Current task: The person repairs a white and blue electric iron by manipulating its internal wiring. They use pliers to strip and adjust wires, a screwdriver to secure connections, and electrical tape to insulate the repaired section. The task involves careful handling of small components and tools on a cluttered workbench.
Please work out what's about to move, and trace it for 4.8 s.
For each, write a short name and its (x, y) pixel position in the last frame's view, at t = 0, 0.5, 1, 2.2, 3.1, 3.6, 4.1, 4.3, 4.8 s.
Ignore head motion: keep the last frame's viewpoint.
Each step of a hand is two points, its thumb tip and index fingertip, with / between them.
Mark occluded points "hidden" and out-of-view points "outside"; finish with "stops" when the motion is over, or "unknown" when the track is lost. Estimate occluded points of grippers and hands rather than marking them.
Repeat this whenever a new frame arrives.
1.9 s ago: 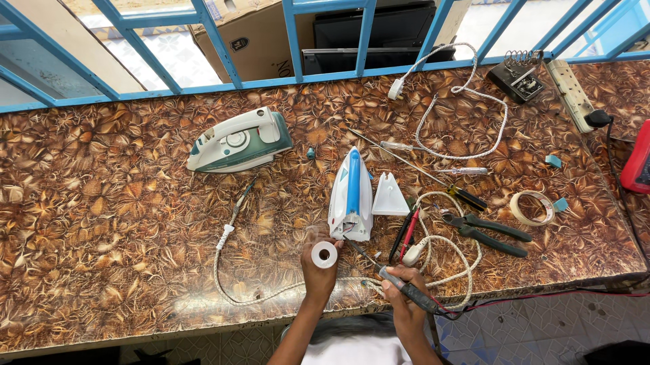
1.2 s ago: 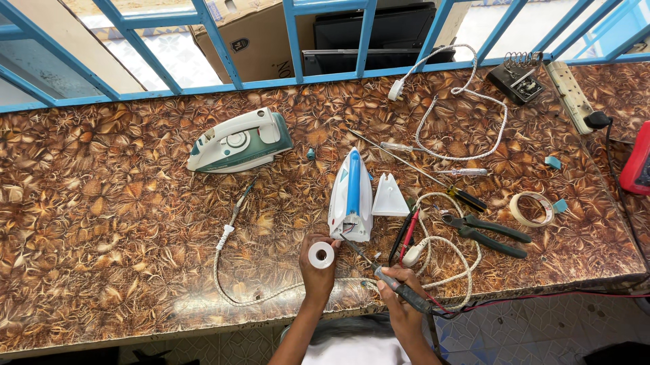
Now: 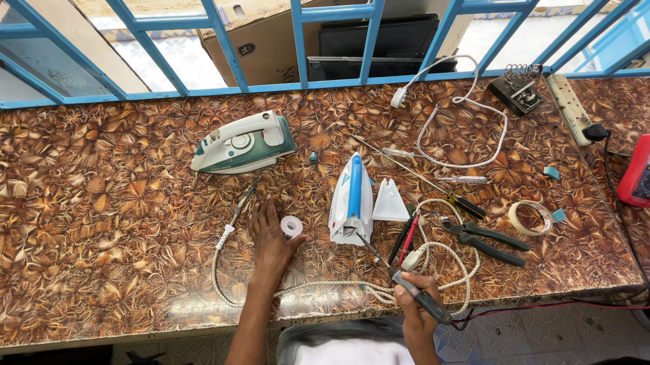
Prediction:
soldering iron with grey and black handle: (408, 285) (412, 286) (412, 289) (407, 290) (455, 280) (592, 111) (585, 89) (574, 89) (571, 95)
long braided power cord with white sleeve and plug: (325, 283) (326, 281) (326, 282) (341, 299) (345, 296) (345, 289) stops
left hand: (311, 238)/(267, 198) (256, 205)/(252, 202) (252, 194)/(248, 189) (322, 250)/(321, 247) (321, 245)/(320, 243) (202, 196)/(194, 194) (222, 220)/(221, 215) (268, 235)/(270, 228) (329, 243)/(331, 239)
right hand: (401, 289)/(403, 279) (406, 292)/(408, 280) (407, 295)/(408, 282) (401, 293)/(403, 283) (451, 273)/(455, 270) (604, 112)/(600, 102) (597, 84)/(579, 81) (592, 90)/(570, 83) (502, 194)/(498, 181)

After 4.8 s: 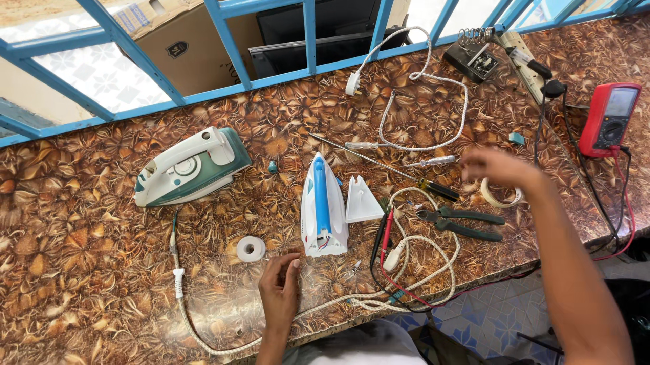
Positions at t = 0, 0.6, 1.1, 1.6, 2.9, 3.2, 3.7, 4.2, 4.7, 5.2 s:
pliers with dark green handles: (458, 221) (458, 222) (381, 279) (349, 311) (354, 287) (353, 284) (352, 282) stops
left hand: (296, 262)/(298, 256) (293, 274)/(297, 268) (308, 282)/(315, 272) (307, 285)/(315, 282) (300, 276)/(310, 271) stops
right hand: (464, 177)/(459, 163) (463, 245)/(473, 228) (392, 307)/(384, 278) (359, 329)/(350, 307) (353, 311)/(355, 285) (353, 311)/(356, 281) (349, 308)/(355, 275) (349, 309)/(355, 276) (345, 310)/(350, 276) (344, 310)/(347, 281)

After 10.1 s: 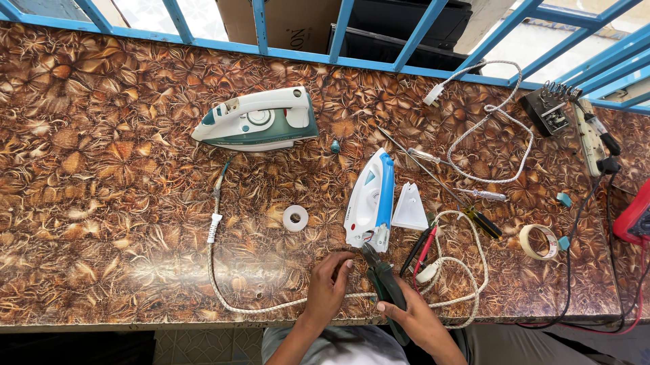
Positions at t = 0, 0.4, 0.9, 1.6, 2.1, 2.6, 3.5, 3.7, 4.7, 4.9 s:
left hand: (350, 261)/(355, 256) (349, 261)/(355, 256) (350, 261)/(355, 256) (352, 261)/(357, 258) (352, 261)/(358, 258) (351, 261)/(357, 258) (352, 261)/(356, 257) (351, 261)/(356, 257) (352, 263)/(355, 244) (352, 262)/(357, 243)
right hand: (377, 299)/(382, 271) (377, 298)/(378, 274) (377, 306)/(373, 285) (383, 303)/(384, 275) (377, 300)/(378, 275) (377, 300)/(376, 276) (377, 298)/(376, 274) (376, 301)/(375, 279) (384, 307)/(384, 281) (385, 307)/(384, 283)

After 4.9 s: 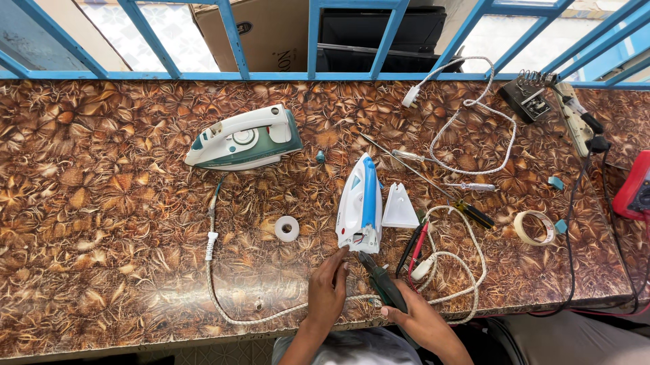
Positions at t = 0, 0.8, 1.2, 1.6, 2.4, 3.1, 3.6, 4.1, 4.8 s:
soldering iron with grey and black handle: (576, 106) (576, 106) (576, 106) (576, 106) (576, 106) (606, 100) (513, 267) (411, 304) (399, 298)
long braided power cord with white sleeve and plug: (349, 298) (349, 298) (334, 302) (333, 301) (368, 298) (353, 305) (352, 304) stops
pliers with dark green handles: (385, 287) (447, 245) (446, 243) (445, 246) (451, 249) stops
left hand: (345, 265)/(348, 247) (340, 268)/(344, 259) (218, 201)/(206, 191) (218, 189)/(213, 185) (239, 249)/(238, 248) (307, 260)/(305, 260) (347, 251)/(342, 254) stops
right hand: (380, 307)/(381, 284) (443, 258)/(456, 239) (439, 260)/(460, 241) (440, 259)/(457, 240) (593, 118)/(566, 124) (619, 100)/(609, 109) (514, 266)/(522, 259) (410, 309)/(417, 304) (396, 308)/(402, 303)

